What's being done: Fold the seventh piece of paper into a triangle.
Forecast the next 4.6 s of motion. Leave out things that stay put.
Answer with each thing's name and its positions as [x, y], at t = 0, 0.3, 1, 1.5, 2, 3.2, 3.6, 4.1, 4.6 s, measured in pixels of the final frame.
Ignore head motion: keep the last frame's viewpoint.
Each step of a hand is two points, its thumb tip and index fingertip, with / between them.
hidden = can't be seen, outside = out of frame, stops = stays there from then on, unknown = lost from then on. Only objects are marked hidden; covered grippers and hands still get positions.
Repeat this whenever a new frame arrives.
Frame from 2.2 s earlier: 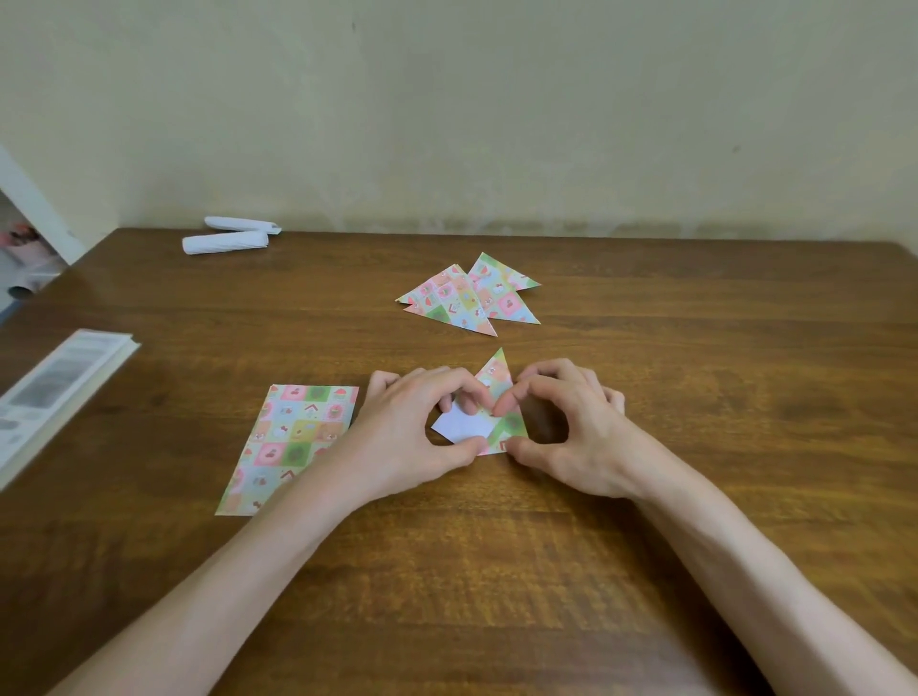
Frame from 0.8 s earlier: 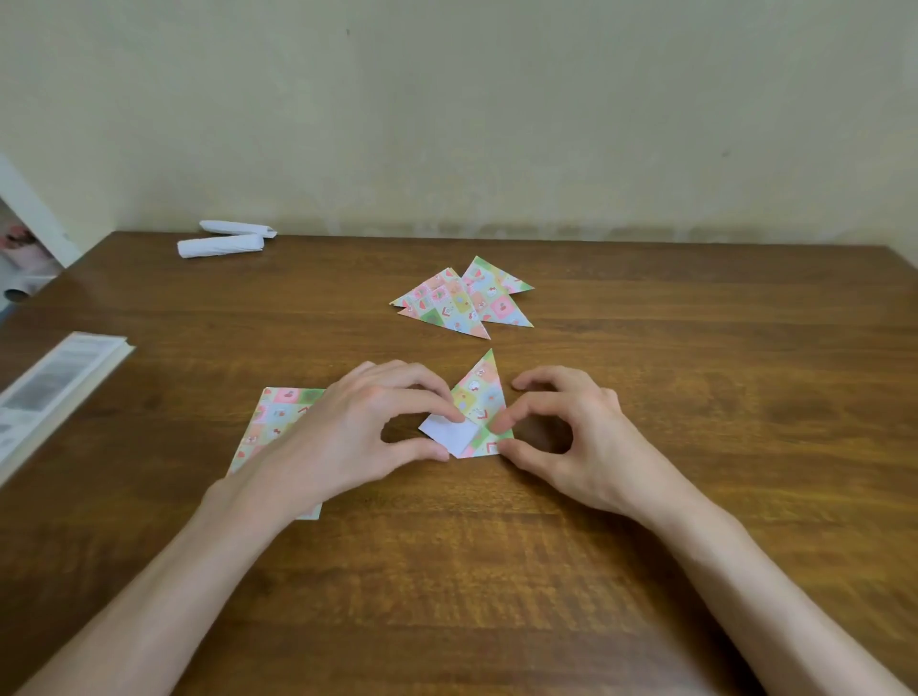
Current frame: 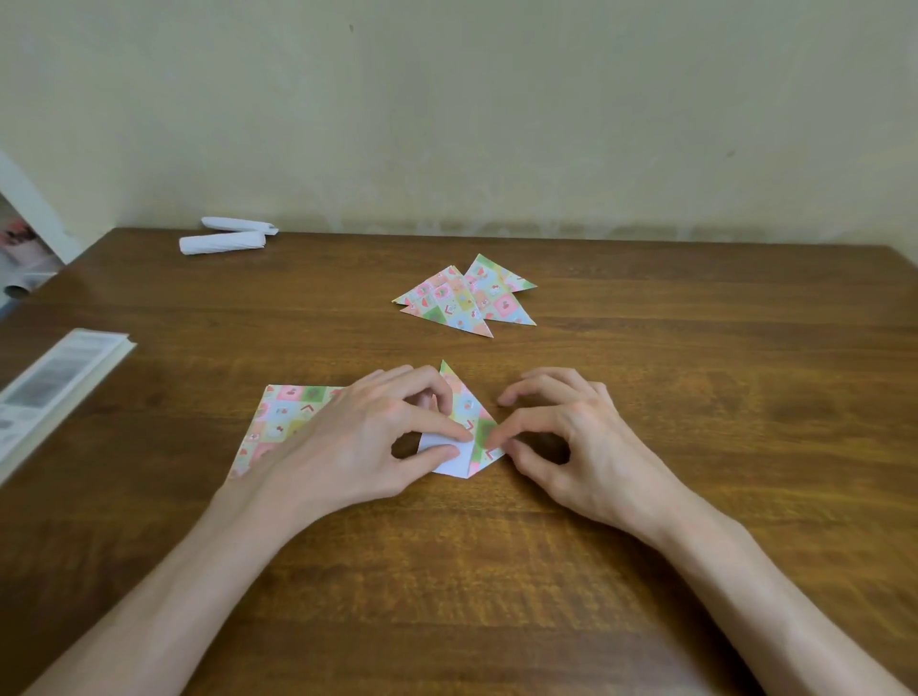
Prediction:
pastel patterned origami paper: [459, 429] [461, 430] [470, 431] [481, 435] [483, 423] [486, 405] stops
left hand: [457, 455]/[474, 438] [457, 456]/[457, 445] [479, 454]/[492, 386] [486, 464]/[487, 360] [478, 502]/[488, 436] [476, 415]/[442, 433] [483, 425]/[440, 439] [482, 423]/[441, 435] [483, 425]/[465, 407]
right hand: [504, 448]/[488, 447] [509, 448]/[488, 449] [494, 440]/[494, 421] [496, 416]/[483, 383] [532, 425]/[510, 425] [505, 426]/[525, 441] [503, 424]/[524, 441] [498, 426]/[524, 441] [502, 424]/[505, 420]

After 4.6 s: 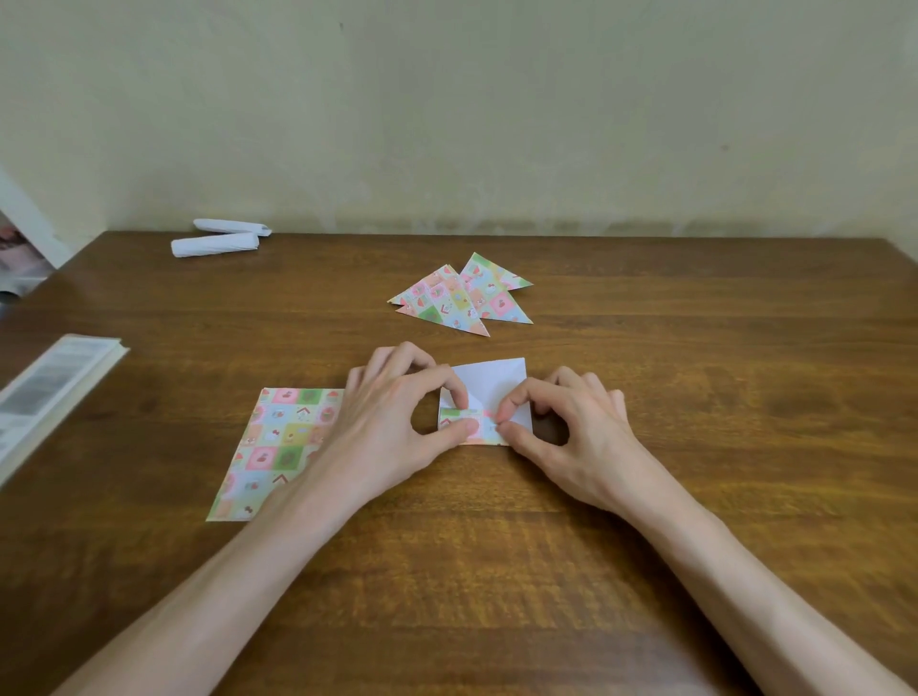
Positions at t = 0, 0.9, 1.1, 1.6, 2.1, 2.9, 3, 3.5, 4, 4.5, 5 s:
left hand: [480, 425]/[463, 407] [471, 430]/[463, 408] [472, 430]/[464, 407] [478, 430]/[465, 410] [456, 432]/[467, 411] [454, 435]/[466, 410] [452, 436]/[460, 410] [451, 433]/[459, 411] [460, 436]/[457, 412] [479, 433]/[456, 416] [481, 437]/[488, 434]
right hand: [500, 423]/[503, 419] [480, 430]/[503, 421] [464, 434]/[502, 418] [469, 437]/[501, 416] [464, 433]/[502, 418] [451, 440]/[503, 418] [452, 441]/[502, 419] [444, 440]/[502, 417] [454, 436]/[499, 417] [469, 437]/[493, 418] [495, 431]/[499, 418]

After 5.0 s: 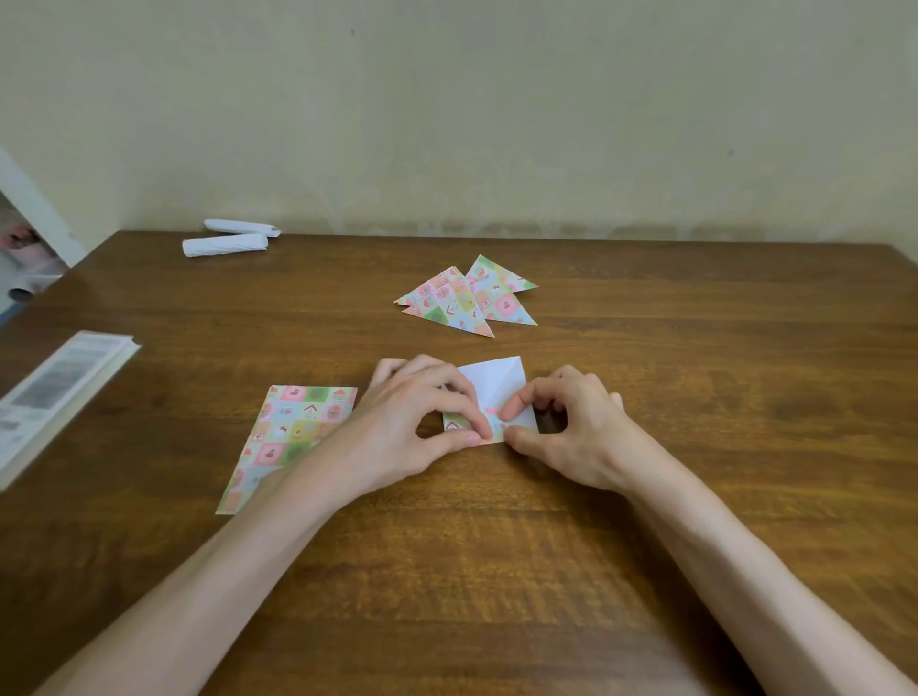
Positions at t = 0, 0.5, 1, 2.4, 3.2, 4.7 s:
pastel patterned origami paper: [489, 403] [488, 402] [489, 403] [489, 404] [494, 411] [505, 418]
left hand: [486, 437]/[493, 434] [491, 434]/[518, 434] [481, 430]/[524, 431] [475, 421]/[514, 383] [433, 420]/[475, 432] [482, 414]/[456, 428]
right hand: [500, 431]/[504, 418] [514, 437]/[508, 406] [537, 434]/[517, 397] [516, 432]/[509, 402] [558, 401]/[516, 382] [524, 418]/[522, 402]

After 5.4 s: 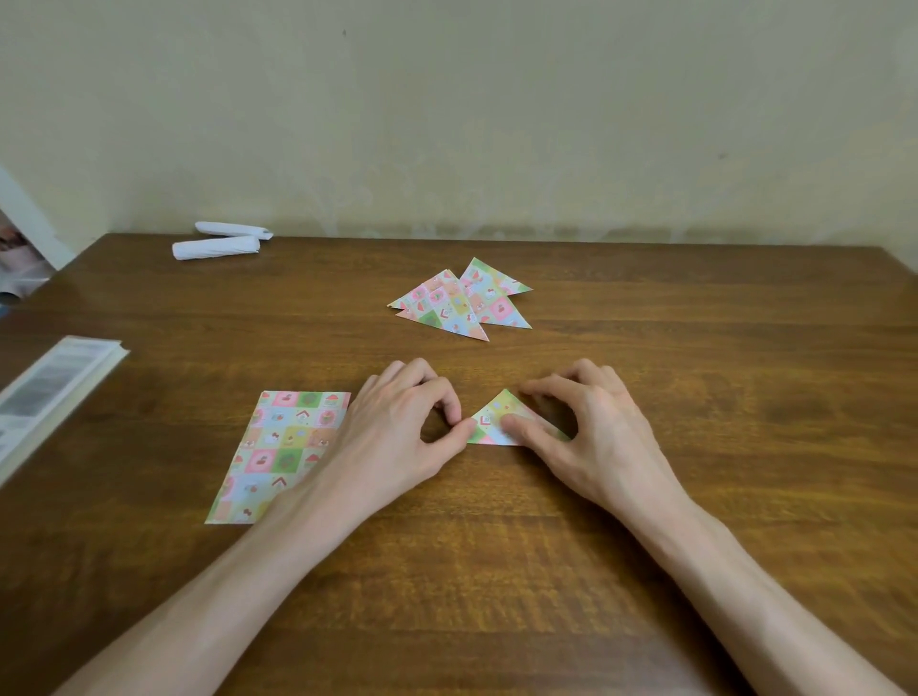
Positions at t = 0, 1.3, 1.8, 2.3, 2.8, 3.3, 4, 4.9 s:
pastel patterned origami paper: [506, 422] [501, 402] [500, 405] [507, 401] [506, 402] [504, 404] [499, 365] [503, 367]
left hand: [476, 424]/[454, 424] [474, 402]/[482, 394] [473, 399]/[481, 398] [487, 406]/[489, 406] [487, 424]/[489, 430] [484, 423]/[490, 433] [474, 398]/[474, 419] [478, 404]/[482, 416]
right hand: [508, 419]/[522, 385] [512, 386]/[506, 386] [514, 380]/[510, 388] [518, 376]/[514, 383] [518, 373]/[517, 383] [515, 377]/[511, 388] [484, 408]/[490, 420] [492, 394]/[495, 407]

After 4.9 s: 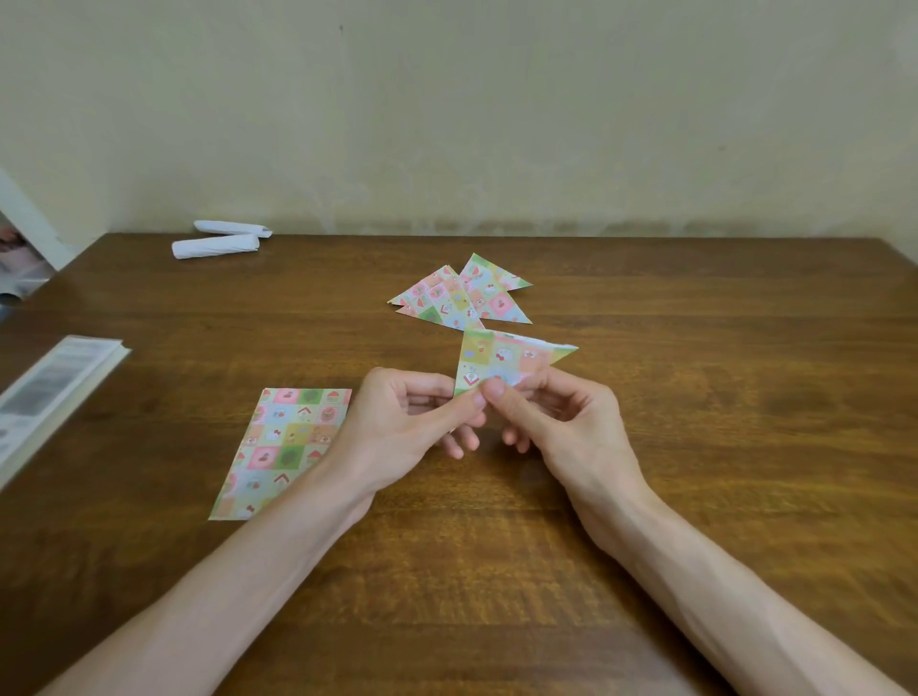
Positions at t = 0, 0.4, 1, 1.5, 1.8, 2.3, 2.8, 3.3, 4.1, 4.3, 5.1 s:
pastel patterned origami paper: [503, 362] [502, 363] [500, 364] [500, 364] [500, 364] [486, 376] [514, 358] [514, 363] [473, 361] [471, 359] [488, 315]
left hand: [479, 399]/[483, 411] [491, 398]/[489, 411] [488, 399]/[489, 409] [486, 401]/[488, 409] [486, 401]/[488, 411] [485, 413]/[490, 416] [490, 412]/[494, 419] [481, 412]/[486, 419] [431, 371]/[434, 362] [430, 366]/[431, 353] [383, 339]/[400, 314]
right hand: [493, 389]/[496, 402] [511, 376]/[505, 395] [531, 354]/[519, 389] [544, 352]/[529, 379] [553, 345]/[533, 372] [520, 359]/[509, 391] [505, 378]/[509, 404] [501, 381]/[503, 404] [508, 373]/[515, 371] [513, 369]/[515, 374] [520, 322]/[530, 312]

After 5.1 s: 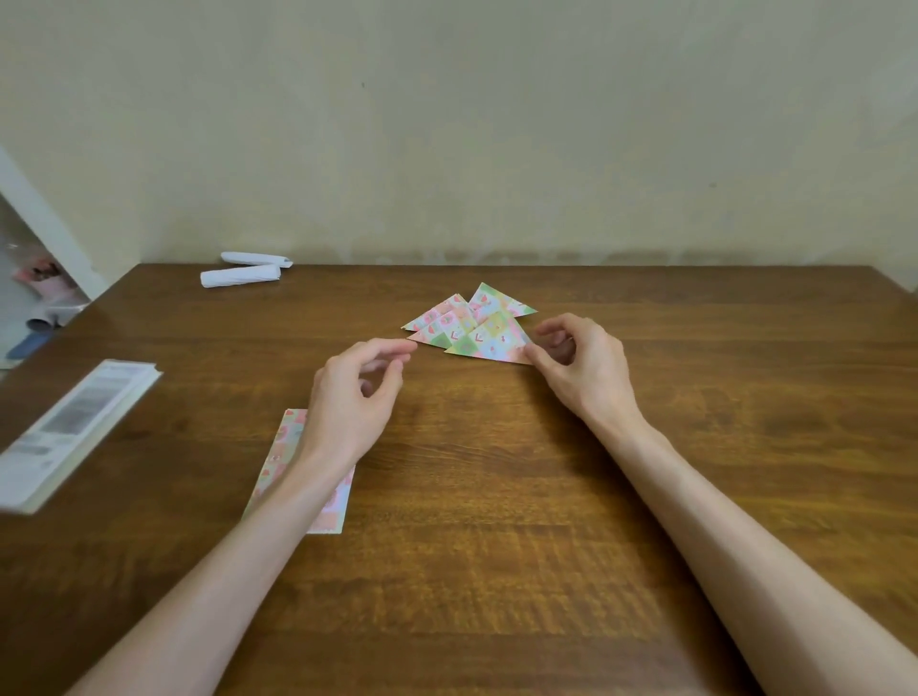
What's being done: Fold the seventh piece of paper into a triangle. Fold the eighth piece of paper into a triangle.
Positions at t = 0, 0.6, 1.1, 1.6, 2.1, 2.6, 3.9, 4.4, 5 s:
pastel patterned origami paper: [297, 462] [297, 462] [301, 472] [313, 465] [410, 392] [474, 412] [488, 446] stops
left hand: [398, 363]/[415, 340] [332, 341]/[348, 320] [341, 353]/[359, 333] [337, 351]/[355, 330] [386, 375]/[382, 331] [462, 419]/[474, 412] [487, 456]/[485, 425] [484, 457]/[504, 439] [486, 460]/[503, 446]
right hand: [526, 347]/[535, 337] [376, 409]/[380, 399] [316, 461]/[340, 400] [326, 449]/[343, 411] [432, 382]/[446, 316] [508, 424]/[502, 411] [523, 437]/[524, 447] [521, 434]/[520, 437] [536, 460]/[524, 444]

